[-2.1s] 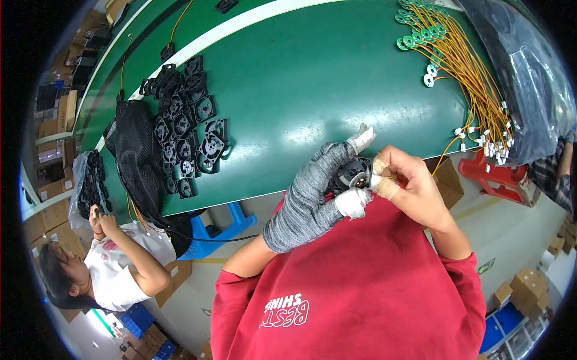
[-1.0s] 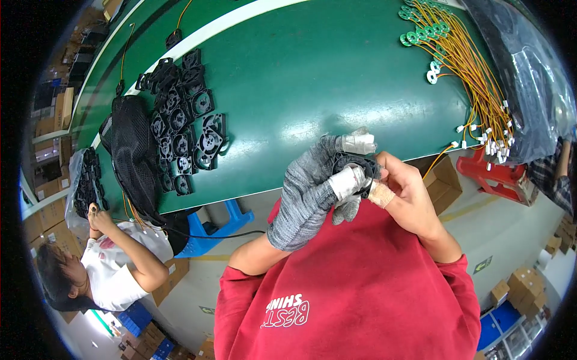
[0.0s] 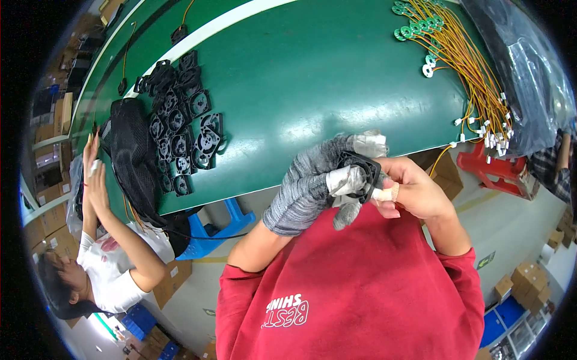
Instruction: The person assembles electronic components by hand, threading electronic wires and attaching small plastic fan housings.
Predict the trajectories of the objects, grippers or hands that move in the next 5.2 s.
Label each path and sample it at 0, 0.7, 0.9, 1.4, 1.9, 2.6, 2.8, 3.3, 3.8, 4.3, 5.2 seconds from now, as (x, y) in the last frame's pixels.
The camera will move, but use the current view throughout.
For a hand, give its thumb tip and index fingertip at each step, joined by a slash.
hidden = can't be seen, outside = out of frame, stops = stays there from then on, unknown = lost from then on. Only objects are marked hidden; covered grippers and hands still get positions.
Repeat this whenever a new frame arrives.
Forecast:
black plastic fan housing: (361, 175) (361, 177) (357, 168) (353, 168) (345, 178) (349, 185) (353, 187) (358, 181) (366, 197) (370, 184) (376, 159)
round circuit board with orange wires: (360, 173) (372, 171) (389, 163) (359, 167) (356, 178) (361, 190) (365, 190) (372, 195) (387, 192) (414, 174) (413, 155)
left hand: (356, 173)/(366, 144) (364, 204)/(363, 150) (354, 194)/(357, 151) (353, 175)/(363, 127) (366, 197)/(359, 148) (372, 214)/(364, 156) (374, 218)/(367, 159) (351, 201)/(360, 158) (358, 214)/(364, 180) (365, 198)/(378, 187) (365, 182)/(370, 154)
right hand: (369, 188)/(381, 191) (379, 177)/(386, 171) (377, 166)/(386, 153) (370, 177)/(370, 171) (384, 182)/(378, 173) (374, 189)/(376, 181) (386, 190)/(386, 177) (385, 194)/(390, 179) (387, 200)/(395, 187) (388, 178)/(393, 173) (394, 170)/(401, 159)

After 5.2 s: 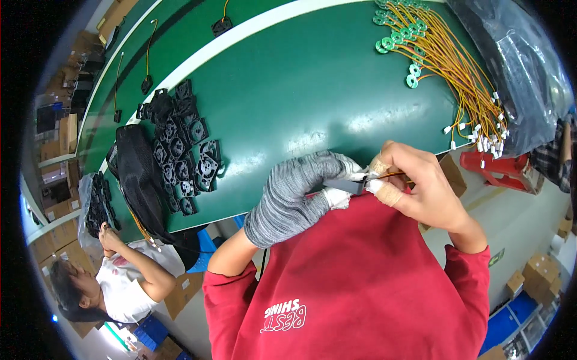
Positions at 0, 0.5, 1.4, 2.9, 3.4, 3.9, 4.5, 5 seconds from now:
black plastic fan housing: (345, 185) (279, 106) (208, 31) (241, 13) stops
round circuit board with orange wires: (388, 175) (397, 168) (221, 7) outside stops
black plastic fan housing: hidden hidden hidden (288, 150) (300, 151) (326, 185) (331, 200) (344, 200)
round circuit board with orange wires: hidden hidden hidden hidden hidden (356, 178) (345, 200) (361, 190)
left hand: (348, 200)/(352, 173) (366, 213)/(369, 188) (206, 29)/(183, 33) (267, 159)/(270, 129) (309, 158)/(294, 126) (333, 206)/(320, 158) (328, 223)/(334, 180) (331, 221)/(338, 175)
right hand: (378, 186)/(384, 175) (382, 177)/(385, 169) (411, 92)/(406, 71) unknown

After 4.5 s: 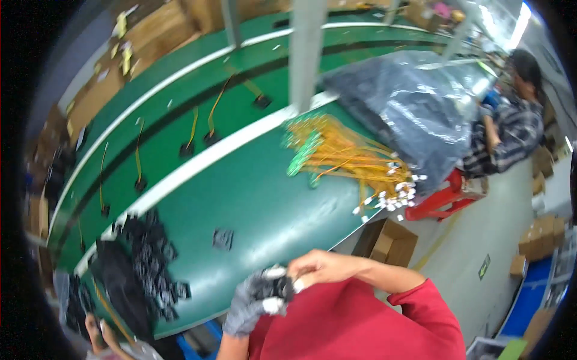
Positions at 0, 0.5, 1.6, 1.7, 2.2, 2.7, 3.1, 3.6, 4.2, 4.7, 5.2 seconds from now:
black plastic fan housing: (278, 288) (288, 286) (294, 281) (292, 282) (292, 275) (281, 288) (279, 281) (277, 286) (275, 290) (275, 291) (274, 294)
round circuit board with orange wires: (288, 286) (298, 276) (300, 285) (300, 286) (298, 278) (285, 283) (284, 278) (277, 286) (276, 289) (277, 290) (274, 294)
left hand: (279, 304)/(277, 274) (281, 302)/(279, 270) (298, 298)/(290, 265) (296, 298)/(288, 266) (298, 292)/(287, 259) (280, 289)/(269, 269) (275, 278)/(266, 269) (281, 289)/(275, 269) (278, 288)/(273, 273) (280, 292)/(273, 274) (282, 300)/(272, 276)
right hand: (297, 287)/(295, 286) (296, 284)/(297, 285) (311, 285)/(308, 280) (311, 285)/(308, 279) (307, 279)/(308, 273) (293, 289)/(293, 285) (289, 284)/(289, 280) (290, 289)/(290, 284) (289, 293)/(288, 290) (289, 297)/(292, 293) (287, 298)/(287, 295)

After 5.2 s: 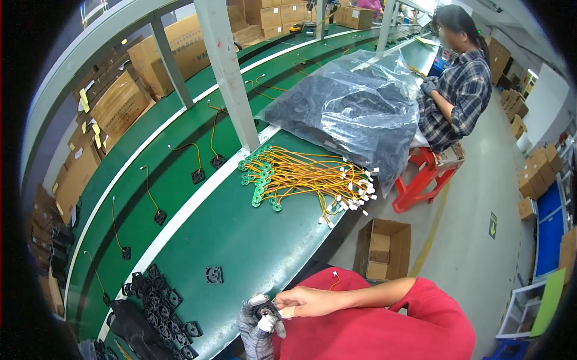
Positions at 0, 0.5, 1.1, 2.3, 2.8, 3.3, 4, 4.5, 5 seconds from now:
black plastic fan housing: (268, 314) (271, 315) (272, 317) (260, 298) (260, 311) (264, 315) (272, 318) (269, 316) (275, 313)
round circuit board with orange wires: (268, 314) (271, 315) (274, 317) (273, 293) (263, 308) (267, 313) (279, 317) (277, 312) (277, 311)
left hand: (271, 316)/(261, 298) (271, 314)/(264, 301) (274, 323)/(266, 302) (273, 304)/(250, 287) (273, 311)/(253, 294) (281, 315)/(257, 300) (292, 319)/(269, 303) (290, 318)/(266, 295) (292, 315)/(268, 292)
right hand: (281, 316)/(282, 313) (283, 318)/(285, 315) (288, 319)/(286, 316) (281, 289)/(280, 285) (275, 304)/(269, 299) (281, 306)/(269, 303) (288, 311)/(283, 308) (284, 309)/(282, 303) (286, 305)/(283, 300)

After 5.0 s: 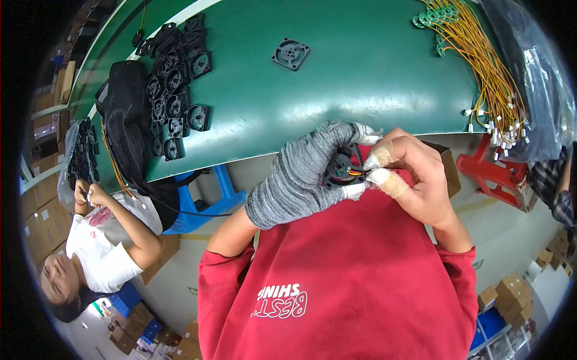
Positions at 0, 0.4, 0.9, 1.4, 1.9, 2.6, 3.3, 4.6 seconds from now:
black plastic fan housing: (346, 167) (348, 169) (351, 170) (354, 172) (355, 166) hidden hidden outside
round circuit board with orange wires: (356, 171) (367, 174) (382, 178) (393, 186) (411, 185) (531, 218) hidden outside
left hand: (364, 188)/(364, 133) (354, 190)/(373, 168) (364, 197)/(362, 144) (366, 199)/(365, 144) (345, 192)/(344, 145) (340, 177)/(366, 170) (342, 141)/(370, 131) outside
right hand: (376, 173)/(379, 162) (378, 185)/(387, 168) (378, 177)/(368, 181) (374, 189)/(375, 177) (382, 181)/(391, 168) (386, 171)/(392, 161) (393, 141)/(394, 136) (434, 62)/(431, 39)

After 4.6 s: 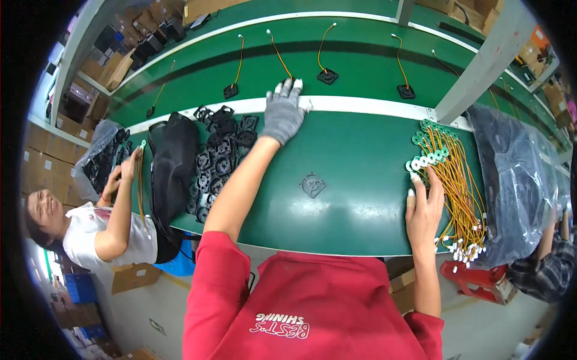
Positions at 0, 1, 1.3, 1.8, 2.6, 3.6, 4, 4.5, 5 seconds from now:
round circuit board with orange wires: (279, 57) (288, 91) (288, 91) (288, 91) hidden hidden hidden hidden hidden
black plastic fan housing: (313, 185) (318, 200) (307, 199) (303, 189) (327, 247) (341, 271) (339, 265) (337, 262) (335, 260)
round circuit board with orange wires: hidden hidden hidden (423, 206) (348, 257) (347, 274) (342, 268) (338, 263) (334, 260)
left hand: (307, 105)/(297, 82) (321, 208)/(321, 181) (306, 208)/(305, 190) (318, 200)/(307, 172) (327, 266)/(331, 227) (333, 283)/(349, 251) (337, 281)/(346, 249) (335, 265)/(343, 242) (336, 263)/(341, 242)
right hand: (416, 197)/(416, 179) (459, 159)/(464, 151) (434, 182)/(435, 170) (431, 210)/(429, 199) (353, 259)/(350, 257) (354, 274)/(357, 269) (350, 275)/(351, 269) (344, 276)/(347, 270) (341, 274)/(346, 265)

